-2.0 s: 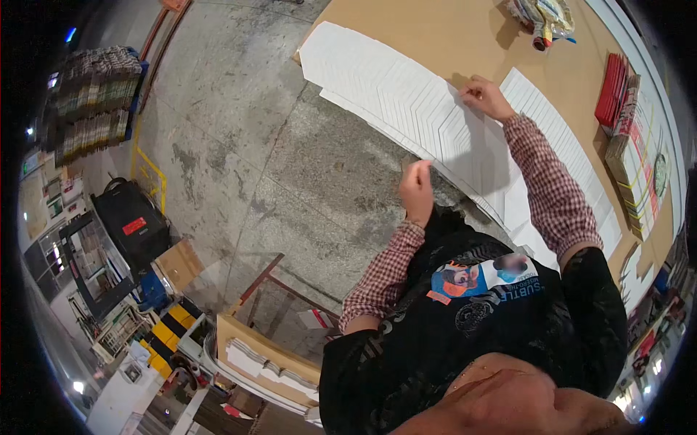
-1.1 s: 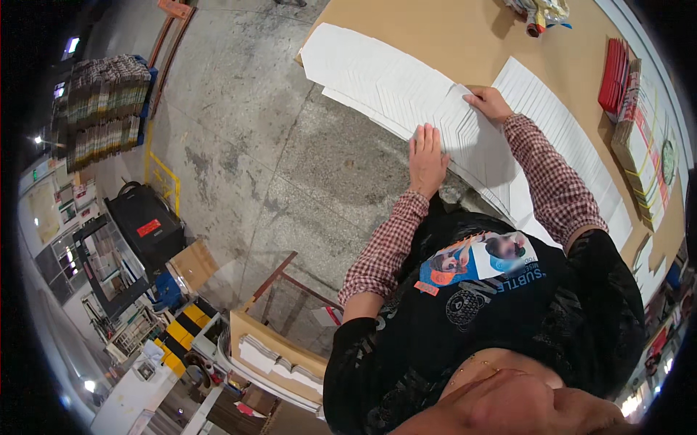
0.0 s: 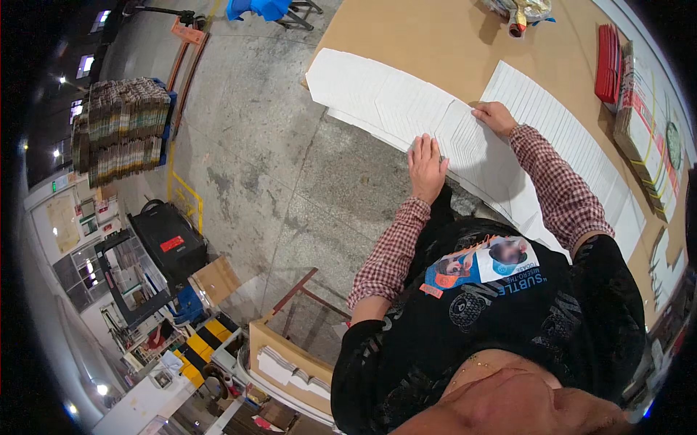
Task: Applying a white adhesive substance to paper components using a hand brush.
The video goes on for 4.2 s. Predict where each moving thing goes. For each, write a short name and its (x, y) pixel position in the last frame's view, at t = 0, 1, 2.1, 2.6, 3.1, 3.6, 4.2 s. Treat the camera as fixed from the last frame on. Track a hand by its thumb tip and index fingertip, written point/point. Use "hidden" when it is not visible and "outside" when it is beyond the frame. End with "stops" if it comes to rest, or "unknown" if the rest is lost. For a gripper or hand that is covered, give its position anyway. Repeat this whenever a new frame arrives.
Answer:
fanned stack of white die-cut paperboard: (452, 137) (452, 134) (450, 134) (455, 132) (456, 139) (454, 139) (437, 135)
right hand: (474, 111)/(478, 112) (479, 110)/(486, 115) (480, 118)/(490, 122) (490, 109)/(500, 108) (483, 122)/(491, 125) (496, 119)/(504, 126) (490, 119)/(495, 122)

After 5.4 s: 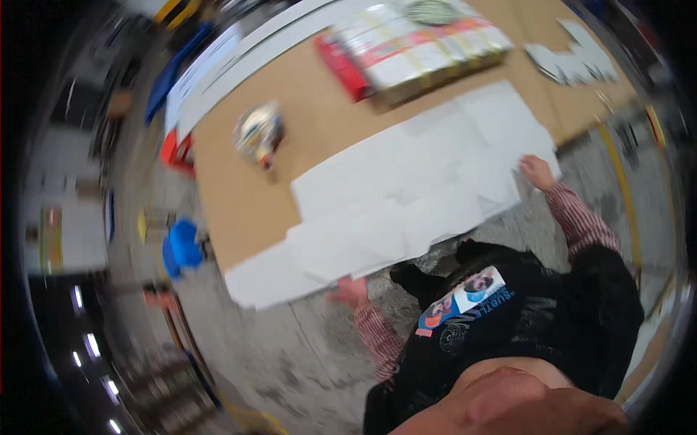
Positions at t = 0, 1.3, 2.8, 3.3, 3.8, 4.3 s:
fanned stack of white die-cut paperboard: (381, 237) (420, 229) (415, 225) (410, 223) (397, 227) (401, 233)
left hand: (324, 296)/(337, 260) (359, 272)/(360, 262) (390, 249)/(378, 249) (373, 248)/(360, 250) (358, 260)/(360, 273) (350, 259)/(353, 253)
right hand: (523, 165)/(523, 159) (564, 112)/(560, 110) (512, 185)/(512, 176) (514, 178)/(515, 170) (515, 179)/(514, 172) (520, 180)/(518, 167)

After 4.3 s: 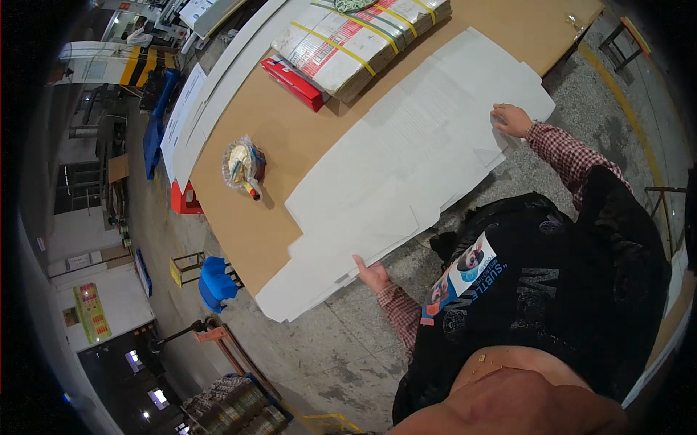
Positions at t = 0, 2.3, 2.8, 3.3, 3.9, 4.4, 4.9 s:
fanned stack of white die-cut paperboard: (392, 217) hidden hidden hidden (400, 192) (399, 207) (395, 216)

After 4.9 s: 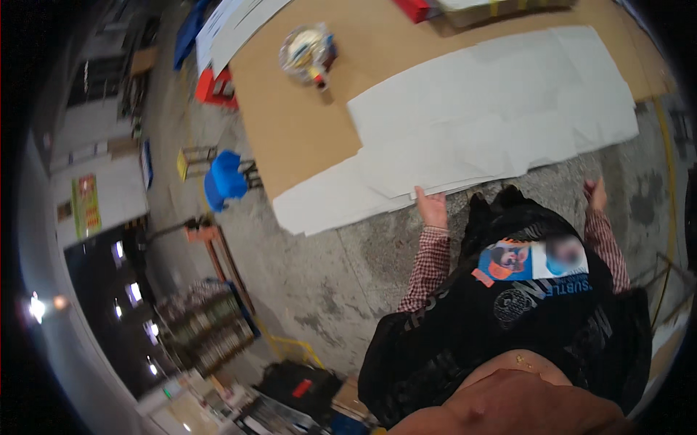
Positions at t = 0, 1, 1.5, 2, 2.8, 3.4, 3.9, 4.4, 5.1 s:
fanned stack of white die-cut paperboard: (452, 158) (428, 158) (414, 153) stops
plastic-lined glue pan: (307, 53) (307, 53) (307, 53) (307, 53) (314, 52) (276, 79) (269, 71) (196, 51) (156, 31)
wide brush with red-tipped yellow handle: (314, 65) (314, 65) (314, 65) (314, 65) (301, 71) (255, 104) (253, 92) (188, 69) (152, 43)
left hand: (417, 183)/(426, 178) (436, 178)/(442, 179) (426, 206)/(433, 201) (360, 310)/(364, 305) (313, 291)/(318, 290) (248, 221)/(253, 220) (231, 165)/(236, 164) (208, 123)/(211, 124) (197, 83)/(199, 84)
right hand: (602, 176)/(591, 180) (508, 115)/(502, 111) (409, 111)/(407, 107) (391, 29)/(396, 32) (375, 44)/(368, 43) (355, 68)/(346, 71) (329, 93)/(325, 92) (234, 71)/(239, 66) (181, 52)/(185, 50)

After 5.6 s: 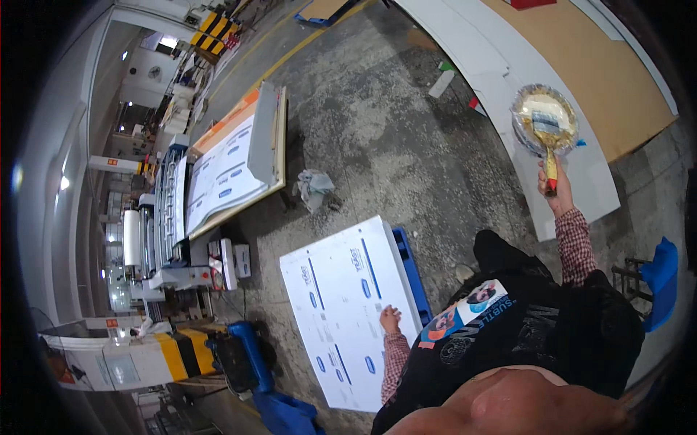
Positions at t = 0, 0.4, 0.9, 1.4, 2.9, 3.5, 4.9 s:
plastic-lined glue pan: (544, 121) (535, 101) (534, 93) (552, 117) (550, 124) stops
wide brush with red-tipped yellow handle: (549, 148) (526, 119) (511, 90) (523, 87) (532, 79) (561, 104) (491, 188)
left hand: (389, 305)/(392, 305) (369, 222)/(373, 224) (380, 155)/(383, 160) (385, 91)/(386, 97) (481, 160)/(510, 155) (496, 166)/(518, 164) (498, 147)/(509, 151)
right hand: (557, 154)/(541, 162) (540, 136)/(522, 139) (516, 117)/(501, 114) (525, 114)/(517, 105) (521, 98)/(527, 93) (575, 125)/(577, 138) (472, 223)/(478, 216)

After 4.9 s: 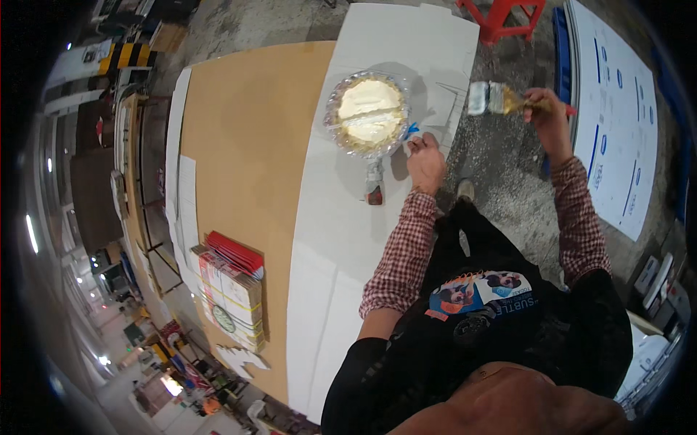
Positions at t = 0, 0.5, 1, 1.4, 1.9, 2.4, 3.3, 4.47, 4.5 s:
wide brush with red-tipped yellow handle: (512, 101) (486, 130) (480, 143) (485, 138) (485, 128) (489, 110) (492, 103) (485, 169) (489, 167)
right hand: (549, 93)/(536, 95) (497, 125)/(496, 132) (491, 136)/(490, 143) (493, 134)/(493, 139) (493, 122)/(491, 127) (496, 106)/(496, 110) (500, 95)/(498, 100) (492, 169)/(492, 172) (497, 169)/(497, 172)

